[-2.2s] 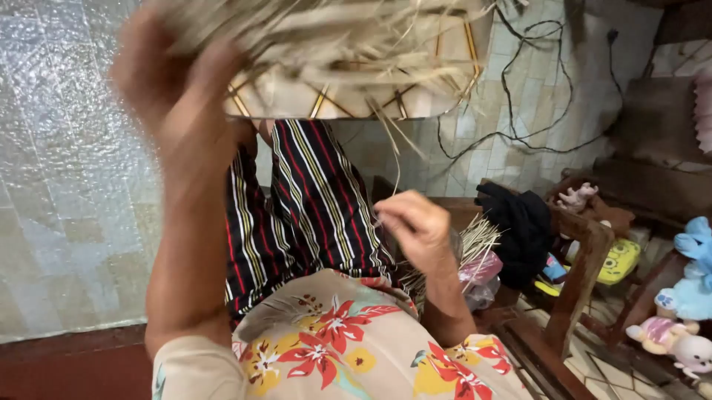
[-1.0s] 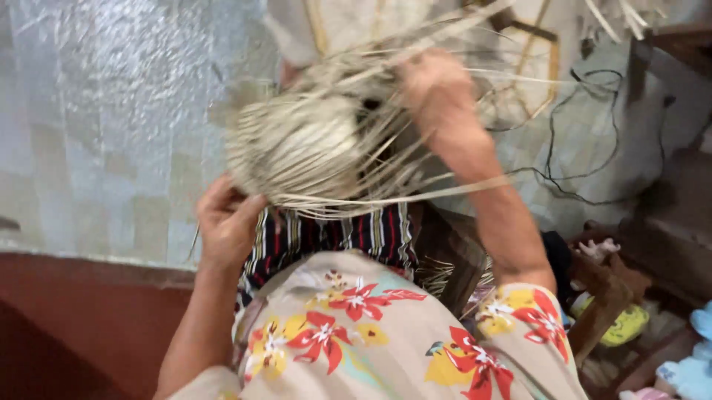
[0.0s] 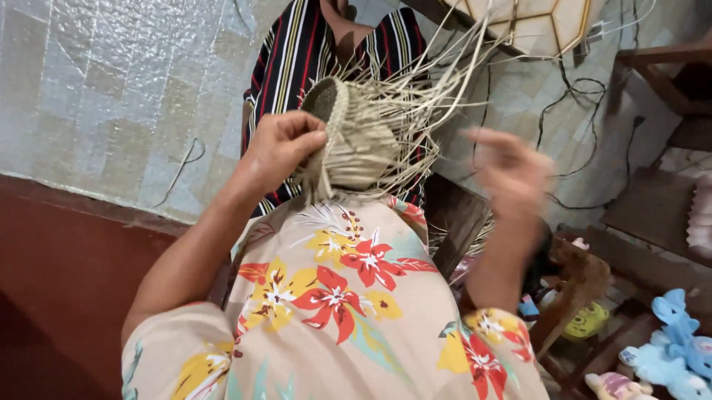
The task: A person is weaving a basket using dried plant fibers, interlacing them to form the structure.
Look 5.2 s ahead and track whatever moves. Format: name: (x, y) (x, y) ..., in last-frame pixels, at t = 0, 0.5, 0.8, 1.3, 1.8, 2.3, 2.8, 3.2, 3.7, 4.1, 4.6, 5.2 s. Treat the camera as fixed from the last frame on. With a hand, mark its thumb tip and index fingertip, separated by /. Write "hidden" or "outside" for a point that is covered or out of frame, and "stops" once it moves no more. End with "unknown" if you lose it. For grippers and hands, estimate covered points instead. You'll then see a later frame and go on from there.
partly woven straw basket: (350, 139) (347, 125) (356, 139) (361, 138) (362, 137) (362, 137) (359, 135) (349, 127) stops
wooden-handled weaving tool: hidden (387, 95) (489, 135) (459, 192) (428, 204) (448, 172) (427, 172) (380, 132) (458, 166) (459, 172) (459, 173) (448, 155)
left hand: (324, 139)/(326, 140) (324, 169)/(331, 144) (324, 171)/(329, 154) (332, 162)/(337, 158) (335, 162)/(338, 154) (336, 160)/(340, 154) (339, 159)/(342, 153) (334, 165)/(339, 141) (331, 168)/(338, 144) (334, 168)/(340, 148) (333, 162)/(334, 132) (333, 169)/(337, 143)
right hand: (475, 161)/(480, 129) (374, 125)/(377, 91) (488, 145)/(478, 139) (436, 198)/(438, 176) (504, 214)/(434, 231) (440, 202)/(446, 180) (427, 174)/(419, 161) (373, 137)/(356, 120) (389, 159)/(361, 157) (391, 163)/(355, 158) (385, 164)/(347, 157) (377, 163)/(355, 162)

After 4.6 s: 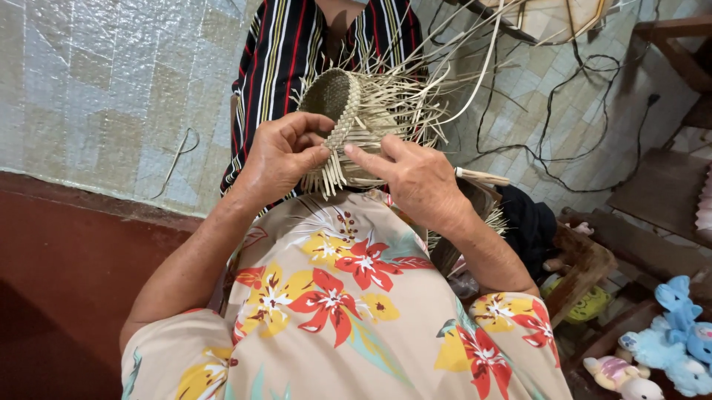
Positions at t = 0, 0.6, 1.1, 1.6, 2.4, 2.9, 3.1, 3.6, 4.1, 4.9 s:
wooden-handled weaving tool: (458, 173) (447, 154) (460, 158) (448, 156) (444, 163) (475, 161) (492, 170) (463, 163) (464, 173) (442, 141)
left hand: (328, 155)/(331, 124) (328, 163)/(333, 136) (331, 159)/(338, 139) (326, 146)/(335, 137) stops
right hand: (382, 160)/(342, 152) (374, 159)/(351, 157) (386, 159)/(356, 157) (381, 147)/(364, 148) (358, 151)/(367, 151) (393, 133)/(401, 134) (410, 155)/(397, 153) (389, 152)/(361, 148) (381, 157)/(351, 155) (369, 153)/(361, 152)

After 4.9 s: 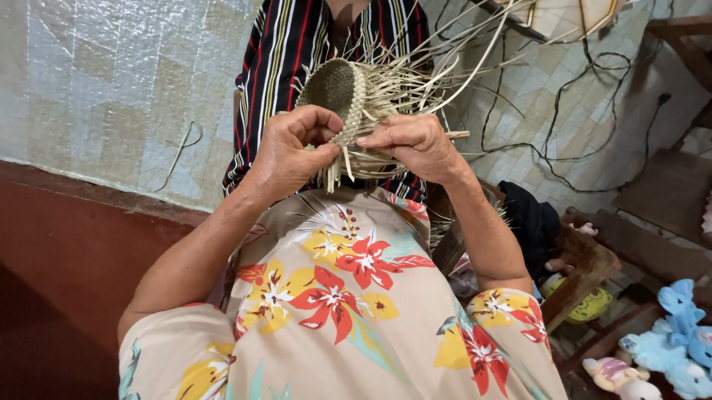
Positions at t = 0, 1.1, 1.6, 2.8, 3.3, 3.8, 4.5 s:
wooden-handled weaving tool: (448, 136) (438, 142) (437, 152) (435, 150) (442, 146) stops
left hand: (338, 151)/(342, 126) (332, 150)/(340, 140) (341, 133)/(334, 128) (317, 144)/(315, 139) (329, 139)/(326, 134) (338, 127)/(334, 125) (326, 110)/(320, 104)
right hand: (374, 148)/(366, 147) (356, 142)/(346, 140) (359, 144)/(350, 145) (355, 140)/(348, 136) (358, 134)/(351, 131) (370, 131)/(360, 132) (377, 135)/(346, 131)

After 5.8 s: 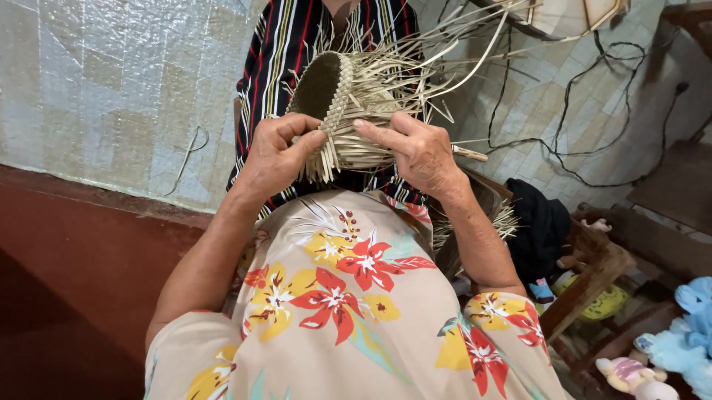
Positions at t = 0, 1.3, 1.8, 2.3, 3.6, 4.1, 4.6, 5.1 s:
wooden-handled weaving tool: (454, 150) (459, 151) (454, 155) (448, 158) (436, 134) (460, 151) (444, 145) (442, 153)
left hand: (324, 137)/(324, 140) (332, 133)/(328, 136) (329, 134)/(327, 138) (333, 125)/(324, 139) (319, 148)/(319, 147) stops
right hand: (393, 132)/(354, 124) (392, 133)/(355, 123) (406, 127)/(384, 103) (375, 128)/(349, 112) (350, 135)/(355, 134) (370, 145)/(356, 138) (366, 137)/(338, 135) (361, 140)/(335, 139)

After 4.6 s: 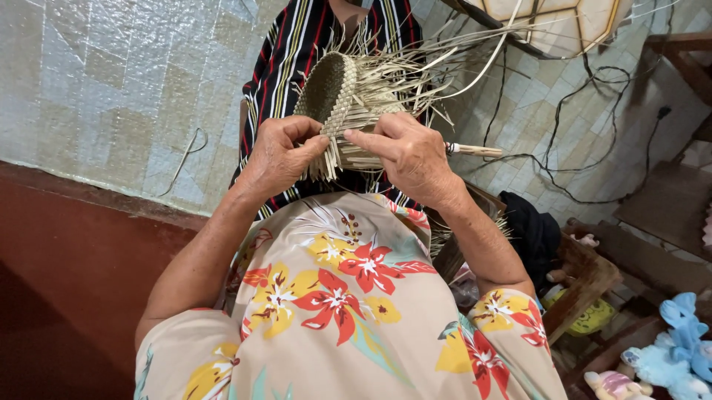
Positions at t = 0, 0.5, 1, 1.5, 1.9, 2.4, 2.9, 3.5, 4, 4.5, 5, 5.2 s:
wooden-handled weaving tool: (452, 148) (450, 155) (442, 136) (439, 129) (440, 125) (440, 122) (434, 127) (439, 148) (434, 152) stops
left hand: (323, 144)/(324, 145) (325, 143)/(327, 146) (323, 142)/(327, 146) (328, 141)/(331, 143) (331, 145)/(333, 146) (327, 144)/(331, 141) (337, 149)/(340, 143) (354, 145)/(343, 138) (341, 140)/(333, 138) (330, 118)/(326, 125) (319, 143)/(315, 139) (320, 148)/(317, 143)
right hand: (375, 137)/(348, 135) (371, 141)/(345, 139) (367, 138)/(348, 141) (363, 140)/(353, 139) (367, 137)/(355, 139) (362, 136)/(354, 138) (349, 137)/(344, 137) (364, 141)/(356, 143) (359, 142)/(346, 142) (358, 137)/(341, 139) (346, 136)/(338, 135) (347, 136)/(340, 135)

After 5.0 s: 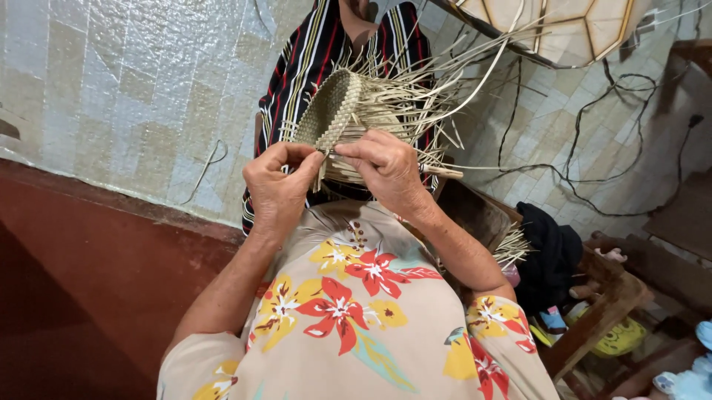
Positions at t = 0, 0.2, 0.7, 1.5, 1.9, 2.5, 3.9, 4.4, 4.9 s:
wooden-handled weaving tool: (426, 169) (428, 168) (427, 165) (439, 156) (439, 159) (438, 157) (442, 158) (444, 162) (444, 164)
left hand: (320, 158)/(316, 154) (322, 163)/(319, 157) (319, 166)/(317, 162) (336, 160)/(331, 153) (344, 160)/(325, 147) (336, 157)/(318, 142) (334, 141)/(335, 136) (335, 147)/(335, 126) (337, 156)/(342, 144)
right hand: (345, 152)/(338, 151) (347, 152)/(340, 150) (351, 157)/(341, 154) (358, 160)/(352, 159) (356, 154)/(352, 152) (358, 153)/(353, 151) (365, 152)/(351, 149) (375, 152)/(346, 146) (374, 153)/(342, 148)

